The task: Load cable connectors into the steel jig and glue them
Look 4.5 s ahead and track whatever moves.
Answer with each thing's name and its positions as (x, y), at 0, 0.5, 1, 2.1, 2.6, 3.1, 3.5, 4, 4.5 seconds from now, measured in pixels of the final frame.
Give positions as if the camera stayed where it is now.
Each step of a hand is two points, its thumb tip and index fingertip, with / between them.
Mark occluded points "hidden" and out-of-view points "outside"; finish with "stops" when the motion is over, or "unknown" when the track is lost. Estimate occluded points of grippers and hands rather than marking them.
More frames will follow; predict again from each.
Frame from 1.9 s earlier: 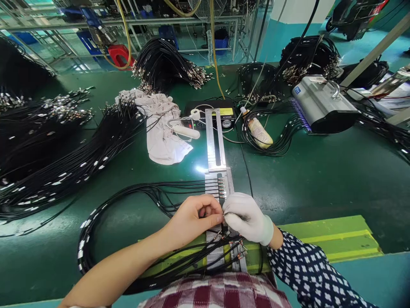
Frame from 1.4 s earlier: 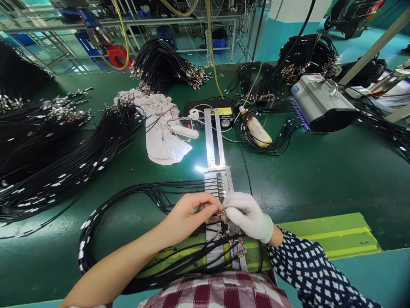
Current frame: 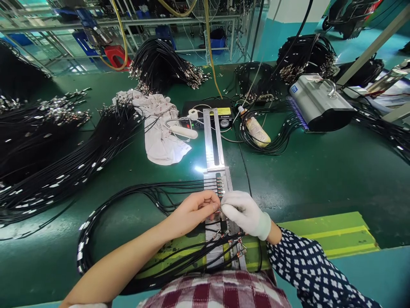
black cable with metal connector: (213, 207) (209, 201) (209, 199) (207, 203) hidden hidden hidden hidden hidden
black cable with metal connector: hidden hidden hidden hidden (197, 225) (177, 232) (187, 223) (189, 221) (168, 235)
left hand: (223, 205)/(218, 210) (202, 205)/(210, 203) (201, 202)/(211, 201) (202, 215)/(209, 207) (191, 226)/(190, 223) (153, 239)/(167, 233) (174, 230)/(180, 225) (179, 227)/(180, 230) (152, 234)/(159, 230)
right hand: (223, 205)/(229, 218) (237, 184)/(235, 194) (236, 184)/(234, 193) (224, 184)/(226, 178) (225, 181)/(225, 175) (234, 188)/(231, 183) (237, 226)/(231, 221) (242, 219)/(243, 227) (224, 213)/(224, 215)

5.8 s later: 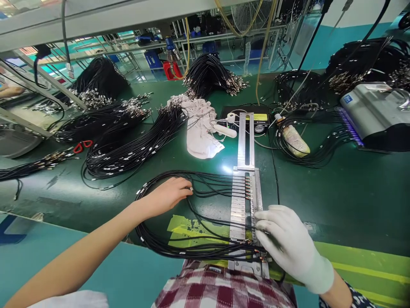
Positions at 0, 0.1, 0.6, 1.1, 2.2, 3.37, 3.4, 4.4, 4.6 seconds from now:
black cable with metal connector: (192, 210) (192, 209) (198, 194) (196, 201) (233, 191) (235, 197) (235, 197) (241, 197) (243, 196)
left hand: (185, 193)/(192, 195) (186, 194)/(191, 197) (184, 186)/(190, 184) (182, 185)/(187, 185) (229, 191)/(226, 187) (226, 199)/(234, 200) (226, 199)/(235, 200) (237, 202)/(247, 199) (240, 200)/(249, 198)
right hand: (260, 228)/(257, 230) (261, 228)/(258, 229) (260, 247)/(256, 246) (261, 244)/(256, 241) (270, 189)/(270, 193) (270, 182)/(266, 182) stops

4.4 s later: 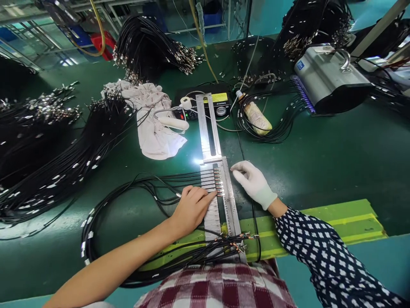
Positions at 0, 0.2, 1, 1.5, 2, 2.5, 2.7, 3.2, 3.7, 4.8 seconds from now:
black cable with metal connector: hidden hidden hidden (210, 231) (210, 231) (212, 223) (207, 207) (211, 197) (211, 197) (208, 203)
left hand: (207, 200)/(217, 193) (209, 196)/(219, 191) (210, 194)/(220, 192) (209, 199)/(221, 195) (208, 204)/(215, 199) (208, 223)/(214, 224) (202, 212)/(207, 210) (213, 202)/(221, 195) (209, 201)/(217, 193) (203, 207)/(207, 205)

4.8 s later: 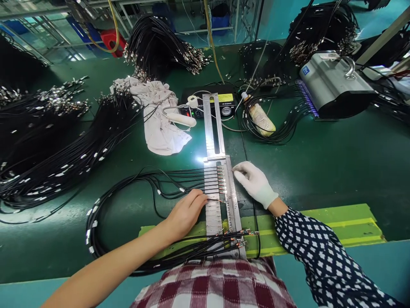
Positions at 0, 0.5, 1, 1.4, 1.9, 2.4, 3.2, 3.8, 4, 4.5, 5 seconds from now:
looped bunch of black cables: (92, 221) (92, 221) (92, 221) (92, 221) (92, 221) (92, 221) (92, 221) (98, 204) (102, 200) (100, 194) (100, 194)
black cable with metal connector: hidden hidden hidden hidden hidden hidden hidden hidden hidden (164, 201) (203, 202)
left hand: (206, 202)/(210, 200) (206, 201)/(211, 199) (202, 202)/(213, 199) (211, 200)/(222, 197) (205, 175)/(207, 162) (208, 169)/(213, 158) (201, 225)/(200, 207) (173, 233)/(171, 224) (166, 228)/(169, 222) (152, 204)/(160, 203) (198, 203)/(204, 201)
right hand: (236, 172)/(233, 173) (236, 172)/(233, 172) (236, 172)/(233, 173) (235, 172)/(233, 173) (227, 178)/(227, 170) (226, 169)/(226, 161) (227, 169)/(227, 162) (227, 169)/(227, 162) (227, 169)/(227, 162) (227, 169)/(228, 163) (234, 178)/(230, 171)

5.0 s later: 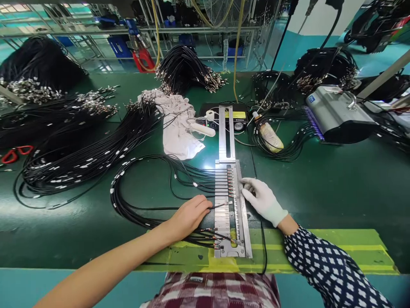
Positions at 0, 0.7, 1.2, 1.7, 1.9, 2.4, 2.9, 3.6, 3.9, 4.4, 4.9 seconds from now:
black cable with metal connector: (213, 207) (222, 198) (222, 197) (222, 198) (220, 198) (223, 203) (218, 200) (218, 200) hidden hidden hidden
black cable with metal connector: hidden hidden hidden hidden hidden hidden hidden (205, 211) (220, 205) stops
left hand: (208, 209)/(213, 207) (209, 200)/(221, 200) (210, 200)/(222, 199) (209, 201)/(221, 200) (206, 203)/(219, 200) (225, 204)/(234, 201) (211, 200)/(215, 197) (194, 212)/(197, 212) (211, 208)/(220, 207) (207, 203)/(221, 203) (209, 204)/(222, 204)

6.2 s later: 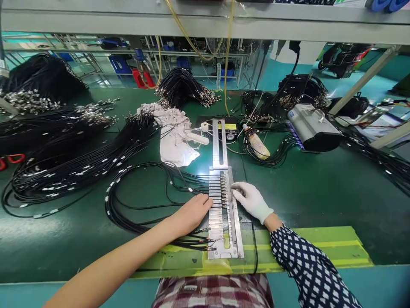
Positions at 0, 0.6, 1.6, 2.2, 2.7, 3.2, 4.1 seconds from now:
black cable with metal connector: (213, 205) (207, 185) (202, 181) (204, 182) (204, 182) (204, 183) (201, 182)
left hand: (203, 207)/(209, 211) (201, 190)/(205, 190) (202, 183)/(206, 180) (199, 183)/(210, 180) (201, 183)/(209, 181) (201, 184)/(206, 183) (202, 184)/(204, 179)
right hand: (234, 191)/(230, 189) (233, 180)/(227, 187) (209, 170)/(214, 182) (209, 167)/(214, 181) (209, 168)/(215, 182) (208, 168)/(216, 181) (207, 169)/(212, 183)

